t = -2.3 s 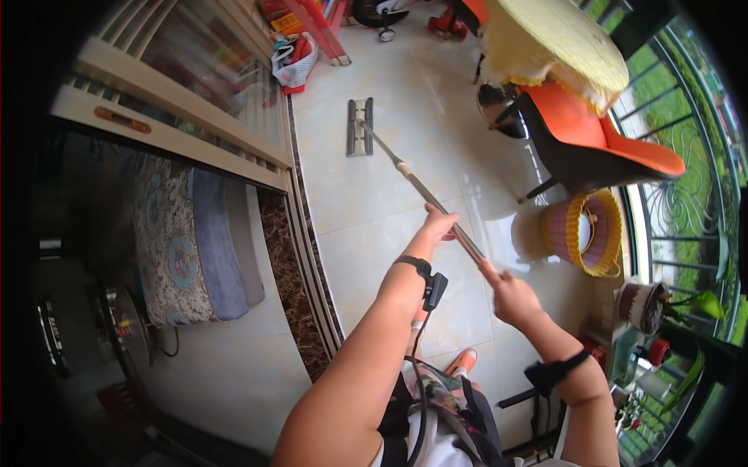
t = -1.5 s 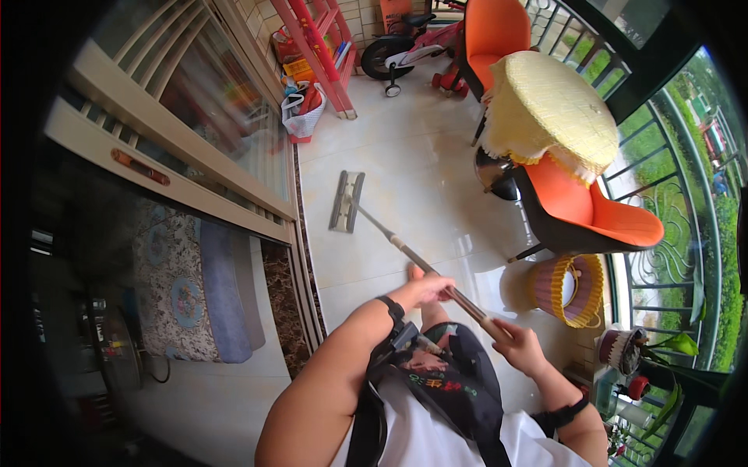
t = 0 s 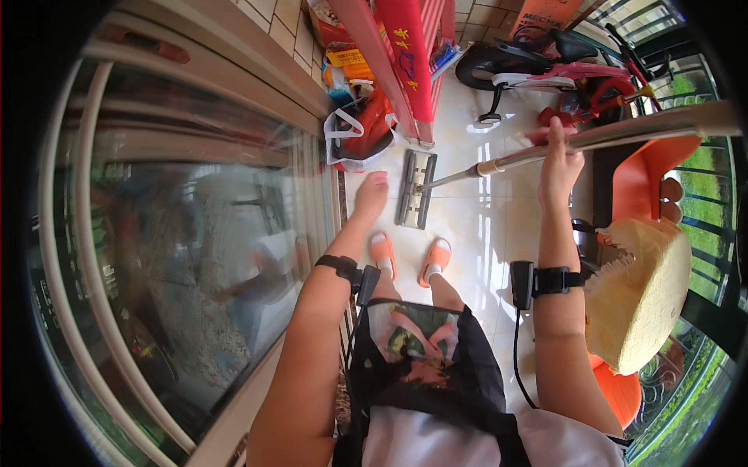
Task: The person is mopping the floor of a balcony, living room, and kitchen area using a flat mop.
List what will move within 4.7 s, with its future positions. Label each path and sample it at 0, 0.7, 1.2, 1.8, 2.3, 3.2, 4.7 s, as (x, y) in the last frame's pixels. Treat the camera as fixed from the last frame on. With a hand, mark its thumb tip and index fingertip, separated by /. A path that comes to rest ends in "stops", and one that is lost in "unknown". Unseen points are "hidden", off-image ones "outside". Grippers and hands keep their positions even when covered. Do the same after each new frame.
flat mop with metal handle: (497, 166) (483, 144) (468, 141) (455, 137) (462, 155) (394, 135) (426, 232)
white tote bag with red plastic and incense packs: (359, 134) (359, 134) (363, 131) (366, 123) (356, 185) (351, 232) (374, 265)
left hand: (384, 185)/(385, 175) (381, 124)/(373, 118) (367, 131)/(357, 125) (367, 122)/(359, 131) (345, 165)/(347, 170) (334, 226)/(338, 231) (353, 246)/(353, 250)
right hand: (554, 122)/(548, 135) (574, 118)/(563, 136) (555, 115)/(542, 136) (537, 115)/(525, 133) (534, 136)/(533, 152) (412, 115)/(419, 130) (469, 350)/(477, 333)

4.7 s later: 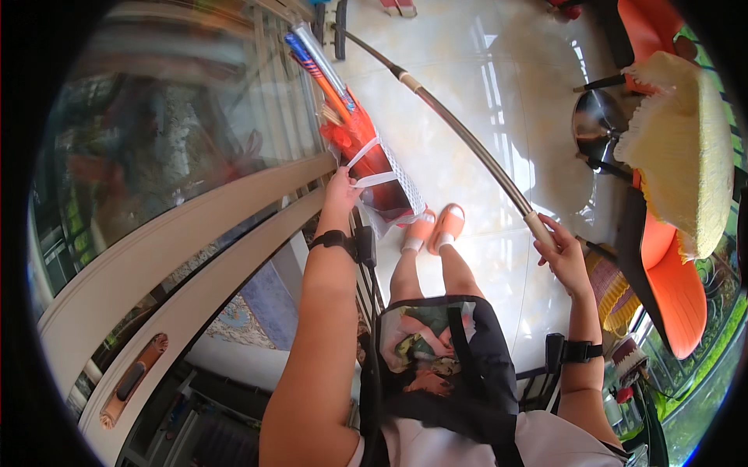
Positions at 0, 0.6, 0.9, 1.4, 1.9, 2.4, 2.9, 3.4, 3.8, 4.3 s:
flat mop with metal handle: (427, 96) (426, 107) (426, 101) (431, 111) (448, 106) (454, 118) (440, 79) (495, 195) (444, 95) (448, 81)
white tote bag with red plastic and incense packs: (376, 173) (361, 216) (362, 213) (383, 175) stops
left hand: (347, 166)/(349, 171) (343, 229)/(348, 233) (333, 224)/(336, 227) (481, 165)/(462, 167) (495, 166)/(489, 170) (498, 184)/(477, 183) (469, 135)/(447, 133) (543, 275)/(522, 271) (484, 141)/(475, 148) (475, 135)/(466, 141)
right hand: (538, 245)/(540, 218) (530, 259)/(535, 230) (534, 259)/(540, 228) (533, 282)/(537, 255) (566, 281)/(572, 252) (556, 310)/(560, 286) (516, 266)/(522, 238) (570, 389)/(577, 369) (568, 262)/(569, 232) (534, 263)/(538, 239)

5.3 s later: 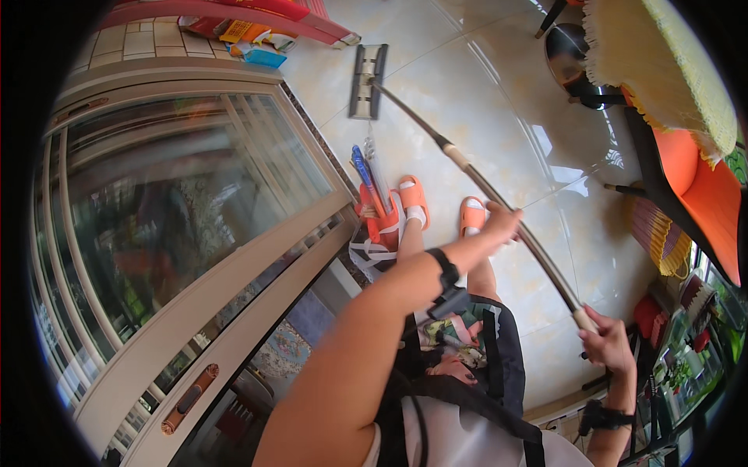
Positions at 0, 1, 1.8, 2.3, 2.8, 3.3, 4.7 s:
flat mop with metal handle: (465, 165) (578, 193) (662, 202) (641, 293) (649, 208) (620, 155) (591, 189)
left hand: (519, 212)/(498, 211) (613, 265)/(595, 252) (551, 183)/(542, 172) (494, 137)/(489, 130) (401, 156)/(398, 146) (321, 219)/(324, 212) (375, 242)/(382, 250)
right hand: (582, 333)/(584, 309) (620, 412)/(630, 392) (730, 229)/(718, 242) (702, 338)/(692, 342) (707, 203)/(709, 210) (674, 117)/(680, 118) (386, 239)/(390, 245)

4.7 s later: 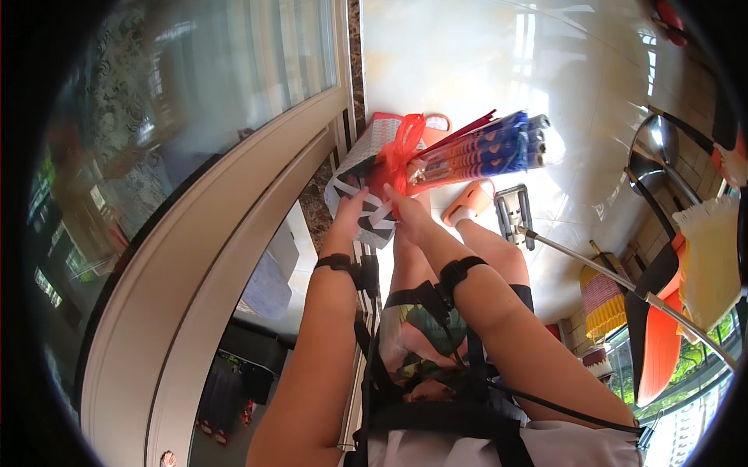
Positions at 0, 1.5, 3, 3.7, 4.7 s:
white tote bag with red plastic and incense packs: (380, 175) (591, 159) (257, 22) outside outside

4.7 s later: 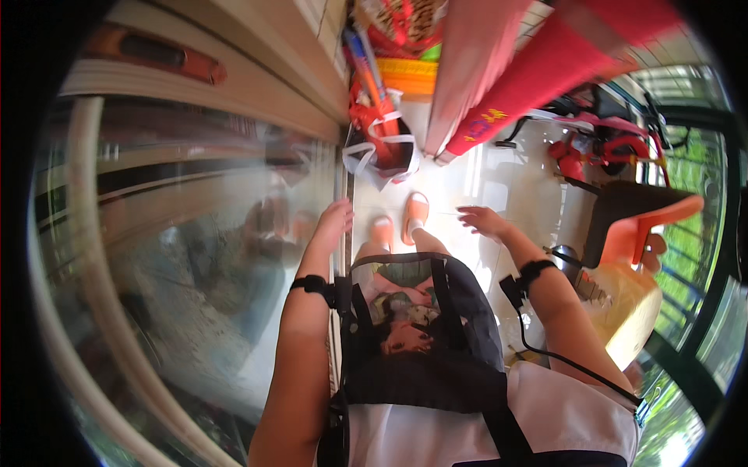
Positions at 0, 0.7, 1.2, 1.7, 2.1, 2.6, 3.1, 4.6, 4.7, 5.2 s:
flat mop with metal handle: (532, 352) (532, 352) (532, 352) (532, 352) (514, 383) (433, 323) (441, 306) (448, 395) (436, 392) (356, 382)
left hand: (348, 205)/(349, 199) (450, 202)/(451, 198) (573, 342)/(575, 337) (616, 372)/(623, 355) (541, 438)/(537, 439) (461, 378)/(468, 374) (476, 326)/(465, 326) (435, 421)/(429, 423) (418, 422)/(412, 421) (353, 431)/(345, 430)
right hand: (464, 220)/(458, 210) (460, 374)/(461, 367) (476, 388)/(476, 382) (450, 398)/(448, 393) (505, 433)/(500, 431) (477, 436)/(462, 439) (498, 363)/(483, 368) (413, 456)/(415, 448) (393, 462)/(396, 454) outside/(328, 466)

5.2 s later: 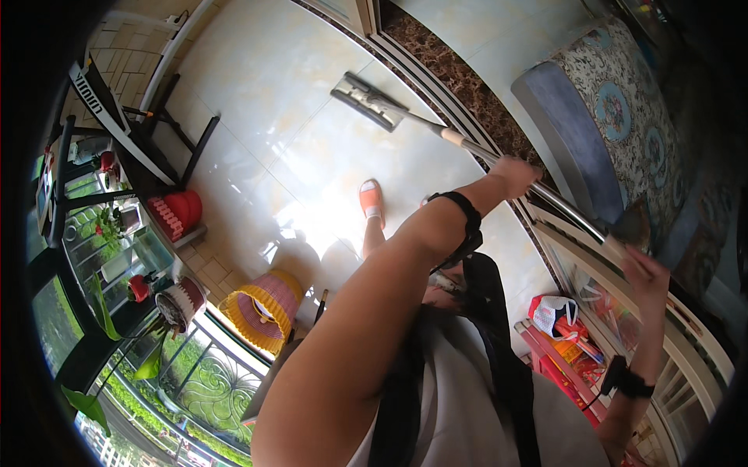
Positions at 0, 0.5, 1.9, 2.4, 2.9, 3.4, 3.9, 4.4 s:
flat mop with metal handle: (465, 144) (317, 196) (269, 102) (361, 74) (438, 130) (507, 123) (472, 90) (466, 132)
left hand: (525, 184)/(537, 179) (299, 193)/(309, 184) (274, 69)/(280, 60) (384, 73)/(404, 65) (483, 160)/(501, 157) (550, 159)/(557, 157) (512, 108)/(515, 108) (496, 172)/(504, 174)
right hand: (626, 264)/(630, 249) (355, 186)/(339, 174) outside (457, 49)/(452, 21) (663, 298)/(673, 236) (655, 285)/(661, 247) (614, 194)/(612, 169) (571, 286)/(582, 256)

